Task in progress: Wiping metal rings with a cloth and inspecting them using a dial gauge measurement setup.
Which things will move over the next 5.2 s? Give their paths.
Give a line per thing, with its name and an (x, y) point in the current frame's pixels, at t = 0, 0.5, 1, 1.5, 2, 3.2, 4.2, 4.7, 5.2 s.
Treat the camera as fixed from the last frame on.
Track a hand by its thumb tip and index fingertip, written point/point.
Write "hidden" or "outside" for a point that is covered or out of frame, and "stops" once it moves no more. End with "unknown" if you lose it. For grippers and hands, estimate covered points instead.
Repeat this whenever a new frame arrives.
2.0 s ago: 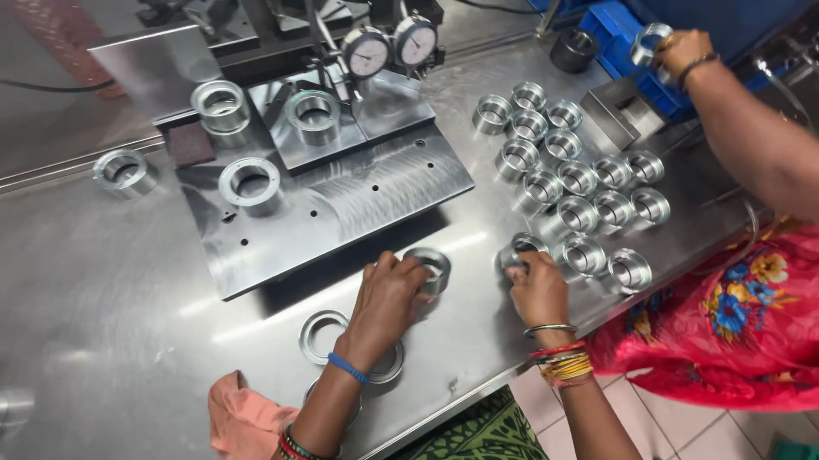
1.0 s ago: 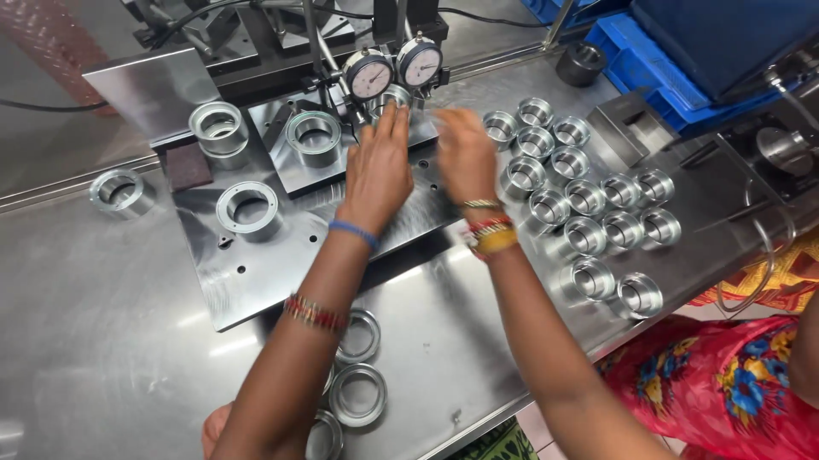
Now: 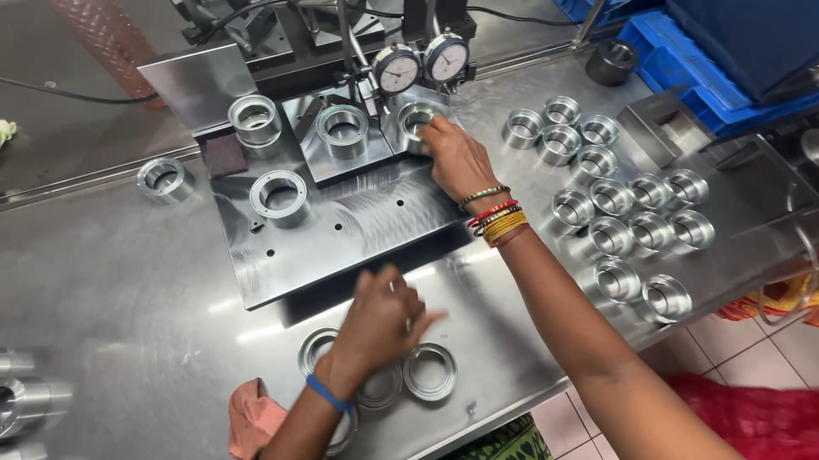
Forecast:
shiny metal ring: (420, 124) (406, 100) (440, 287) (402, 335) stops
shiny metal ring: (572, 208) (572, 208) (497, 160) (415, 99) (429, 158) (455, 341) stops
shiny metal ring: (522, 128) (522, 128) (522, 128) (522, 128) (509, 154) (406, 101) (390, 214) (381, 282) (381, 282)
shiny metal ring: (559, 143) (559, 143) (559, 143) (559, 143) (559, 143) (559, 143) (428, 110) (414, 99) (462, 264)
shiny metal ring: (595, 162) (595, 162) (595, 162) (595, 162) (595, 162) (595, 162) (595, 162) (595, 162) (533, 176)
left hand: (441, 319)/(412, 323) (413, 148)/(415, 106) (429, 317)/(431, 307) (418, 210)/(409, 207) (429, 192)/(428, 172) (418, 150)/(410, 116) (432, 273)/(406, 290) (420, 151)/(423, 109) (461, 292)/(457, 276)
right hand: (430, 148)/(417, 135) (521, 179)/(541, 157) (502, 183)/(507, 167) (422, 125)/(402, 110) (508, 168)/(508, 154) (514, 118)/(513, 99) (445, 142)/(423, 127) (533, 135)/(555, 114) (523, 183)/(528, 183)

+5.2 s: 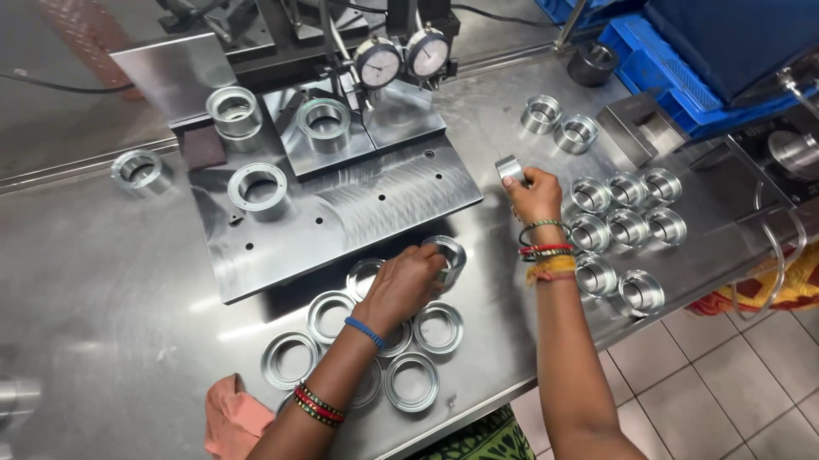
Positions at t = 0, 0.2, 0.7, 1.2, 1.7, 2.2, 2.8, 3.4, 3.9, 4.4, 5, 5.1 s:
shiny metal ring: (443, 258) (420, 272) (401, 280) (401, 280) (392, 285) (377, 300) stops
shiny metal ring: (511, 171) (468, 134) (388, 85) (445, 199) (450, 288) (434, 310) stops
shiny metal ring: (589, 195) (589, 195) (589, 195) (568, 191) (453, 146) (394, 98) (469, 242) (467, 374) stops
shiny metal ring: (587, 234) (587, 234) (587, 234) (587, 234) (587, 234) (587, 234) (561, 230) (404, 130) (385, 115) (491, 253) (466, 325) (466, 325)
shiny metal ring: (595, 277) (595, 277) (595, 277) (595, 277) (595, 277) (595, 277) (595, 277) (595, 277) (595, 277) (573, 281) (392, 152) (375, 143)
left hand: (442, 285)/(438, 270) (436, 299)/(411, 294) (384, 153)/(378, 120) (442, 216)/(434, 198) (474, 292)/(430, 296) (391, 156)/(382, 125) (465, 265)/(470, 251) (470, 290)/(438, 297) (389, 161)/(391, 121) (490, 279)/(484, 260) (439, 269)/(417, 276) (397, 230)/(385, 235)
right hand: (504, 180)/(509, 180) (474, 154)/(470, 141) (394, 108)/(379, 93) (546, 198)/(559, 189) (459, 169)/(464, 151) (401, 124)/(390, 117) (542, 244)/(560, 234) (416, 154)/(408, 142) (410, 149)/(410, 125) (546, 294)/(565, 273) (407, 177)/(402, 162) (390, 167)/(380, 155)

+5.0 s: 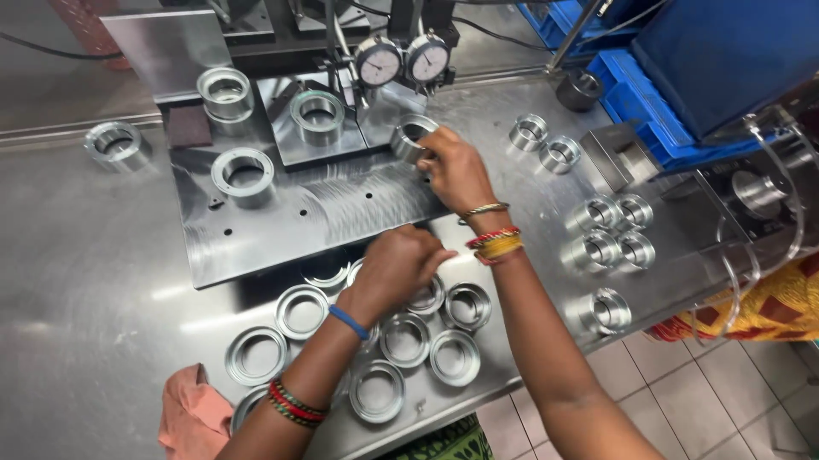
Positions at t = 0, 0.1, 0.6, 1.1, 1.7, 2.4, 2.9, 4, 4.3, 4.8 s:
pink cloth: (193, 414) (193, 414) (193, 414) (193, 414) (193, 414) (193, 414) (193, 414) (193, 414) (193, 414) outside
shiny metal ring: (257, 355) (257, 355) (257, 355) (257, 355) (257, 355) (257, 355) (257, 355) (262, 410) (231, 437) outside
shiny metal ring: (330, 382) (330, 382) (330, 382) (330, 382) (330, 382) (330, 382) (330, 382) (337, 419) outside outside
shiny metal ring: (255, 411) (255, 411) (255, 411) (255, 411) (255, 411) (255, 411) (255, 411) outside outside outside
shiny metal ring: (303, 312) (303, 312) (303, 312) (303, 312) (303, 312) (303, 312) (303, 312) (273, 339) (219, 381) (187, 409)
shiny metal ring: (376, 391) (376, 391) (376, 391) (376, 391) (376, 391) (376, 391) (376, 391) (365, 449) outside outside
shiny metal ring: (404, 340) (404, 340) (404, 340) (404, 340) (404, 340) (404, 340) hidden (357, 390) (296, 431) (296, 431)
shiny metal ring: (366, 276) (366, 276) (366, 276) (366, 276) (366, 276) (366, 276) (366, 276) (326, 319) (249, 377) (249, 377)
shiny metal ring: (424, 293) (424, 293) (424, 293) (424, 293) (424, 293) (424, 293) (424, 293) (384, 328) (343, 351) (299, 391)
shiny metal ring: (454, 358) (454, 358) (454, 358) (454, 358) (454, 358) (454, 358) (454, 358) (414, 399) (382, 420) (339, 459)
shiny metal ring: (413, 137) (395, 125) (372, 103) (465, 273) (396, 272) (396, 272) (396, 272) (353, 302) (309, 328) (309, 328)
shiny metal ring: (608, 310) (608, 310) (608, 310) (588, 314) (386, 165) (384, 157) (451, 262) (390, 318) (359, 338) (353, 340)
left hand: (455, 260)/(430, 264) (417, 218)/(403, 223) (369, 145)/(378, 117) (467, 305)/(464, 284) (437, 335)/(400, 292) (434, 342)/(404, 295) (433, 375)/(403, 304) (346, 383)/(312, 336) (239, 434)/(227, 412) outside
right hand: (425, 163)/(421, 147) (408, 151)/(399, 138) (437, 185)/(442, 157) (567, 320)/(578, 312) (410, 177)/(399, 166) (396, 172)/(392, 159) (454, 277)/(452, 264) (350, 370)/(365, 313) (324, 390)/(336, 331) outside/(270, 425)

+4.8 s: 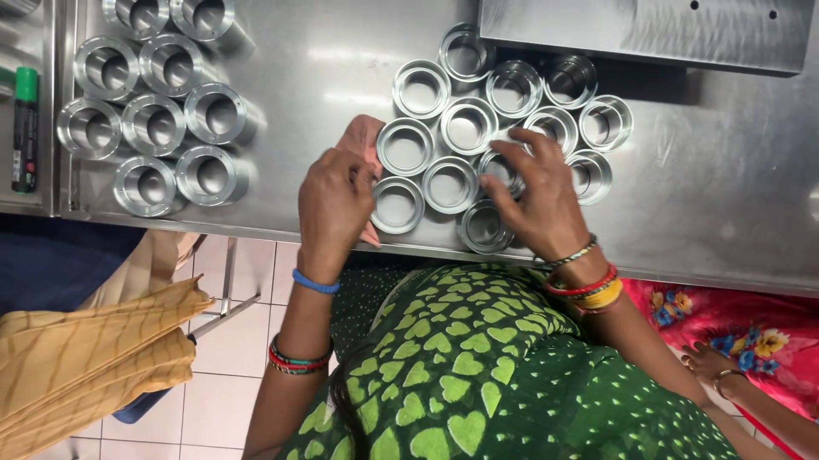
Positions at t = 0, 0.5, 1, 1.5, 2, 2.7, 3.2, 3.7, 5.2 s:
pink cloth: (361, 153) (434, 183) (428, 180) (503, 180) (501, 197) (437, 126) (454, 227) (485, 133) (457, 192)
shiny metal ring: (404, 147) (404, 147) (404, 147) (404, 147) (404, 147) (404, 147) (404, 147) hidden (444, 167)
shiny metal ring: (395, 206) hidden hidden hidden (395, 198) (432, 173) (456, 163) (431, 122) (346, 56)
shiny metal ring: (549, 209) (555, 193) stops
left hand: (366, 166)/(364, 171) (443, 143)/(440, 148) (432, 119)/(442, 125) (444, 157)/(451, 167) (369, 227)/(394, 205) (435, 216)/(433, 193) (468, 212)/(466, 189) (413, 151)/(394, 66) (444, 208)/(442, 174)
right hand: (483, 182)/(494, 146) (449, 191)/(443, 140) (502, 165)/(490, 89) (552, 197)/(537, 182) (484, 185)/(481, 146) (421, 173)/(412, 134) (448, 167)/(433, 143) (452, 155)/(470, 95) (441, 165)/(422, 140)

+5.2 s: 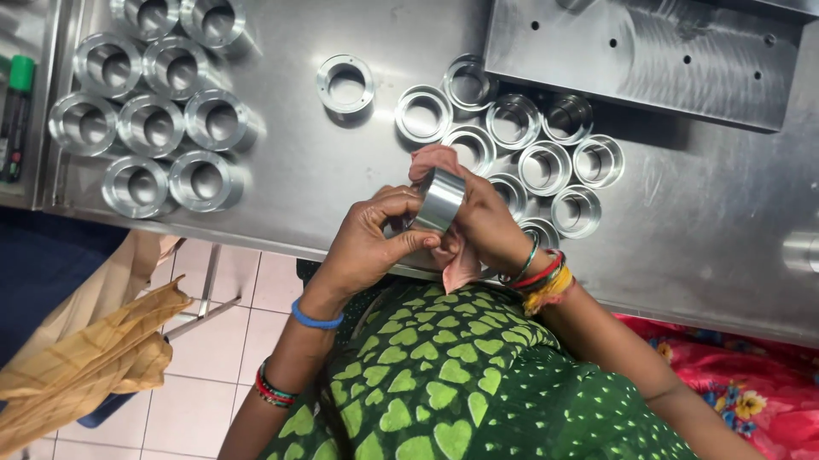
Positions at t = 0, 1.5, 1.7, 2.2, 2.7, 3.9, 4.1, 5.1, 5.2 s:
pink cloth: (448, 224) (554, 195) (524, 199) (444, 141) (461, 233) (534, 205) (524, 203) (482, 186) (495, 191)
shiny metal ring: (439, 201) (314, 126) (323, 131) stops
shiny metal ring: (438, 214) (438, 214) (438, 214) hidden hidden (450, 206) (435, 206) (454, 187) (448, 178)
shiny metal ring: (424, 114) (424, 114) (428, 124) (433, 190) (458, 183) (309, 188) stops
left hand: (436, 241)/(437, 208) (338, 137)/(352, 105) (412, 161)/(427, 147) (433, 238)/(433, 216) (463, 228)/(463, 209) (426, 229)/(450, 212) (432, 245)/(438, 230) (455, 233)/(447, 205) (434, 210)/(437, 174)
right hand: (436, 197)/(419, 172) (548, 169)/(569, 134) (523, 180)/(529, 143) (432, 192)/(428, 158) (457, 185)/(446, 155) (530, 188)/(537, 151) (513, 197)/(518, 166) (476, 198)/(474, 152) (475, 203)/(487, 144)

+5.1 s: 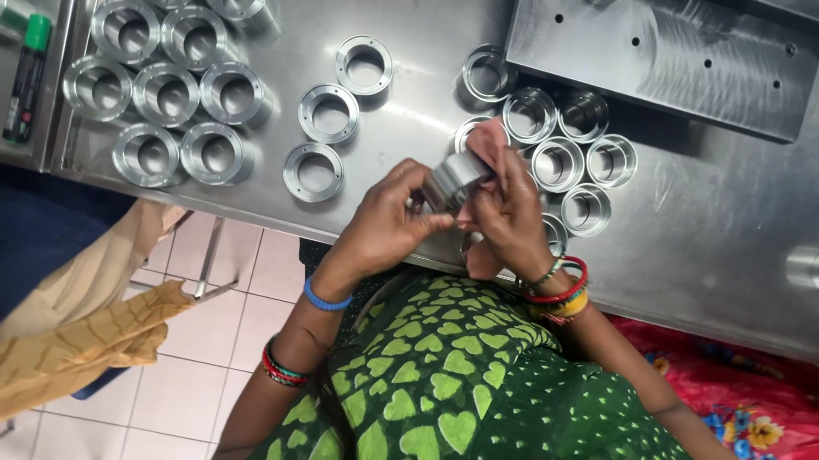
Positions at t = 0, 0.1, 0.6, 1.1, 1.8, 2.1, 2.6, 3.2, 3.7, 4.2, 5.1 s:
pink cloth: (486, 179) (499, 184) (539, 190) (544, 190) (476, 173) (497, 211) (509, 188) (549, 191) (508, 184) (495, 213) (623, 207)
shiny metal ring: (457, 179) (451, 169) (397, 189) (372, 196) stops
shiny metal ring: (476, 137) (476, 137) (476, 137) (481, 154) (467, 191) (484, 176) (452, 137) (400, 143) (400, 143) (400, 143) hidden
shiny metal ring: (489, 74) (489, 74) (489, 74) (489, 74) (489, 74) (489, 74) (489, 74) (478, 96) (491, 180) (482, 175) (430, 95)
left hand: (457, 226)/(449, 197) (436, 201)/(440, 164) (376, 170)/(391, 147) (463, 185)/(475, 175) (491, 218)/(490, 199) (483, 221)/(478, 195) (424, 125)/(433, 79) (471, 126)/(487, 102) (489, 228)/(494, 199) (498, 223)/(499, 207) (435, 109)/(462, 96)
right hand: (479, 191)/(479, 144) (478, 196)/(493, 136) (534, 170)/(563, 115) (546, 186)/(555, 143) (484, 193)/(484, 139) (495, 185)/(483, 143) (495, 176)/(517, 119) (546, 169)/(558, 133) (502, 179)/(496, 135) (493, 186)/(481, 149) (621, 194)/(635, 170)

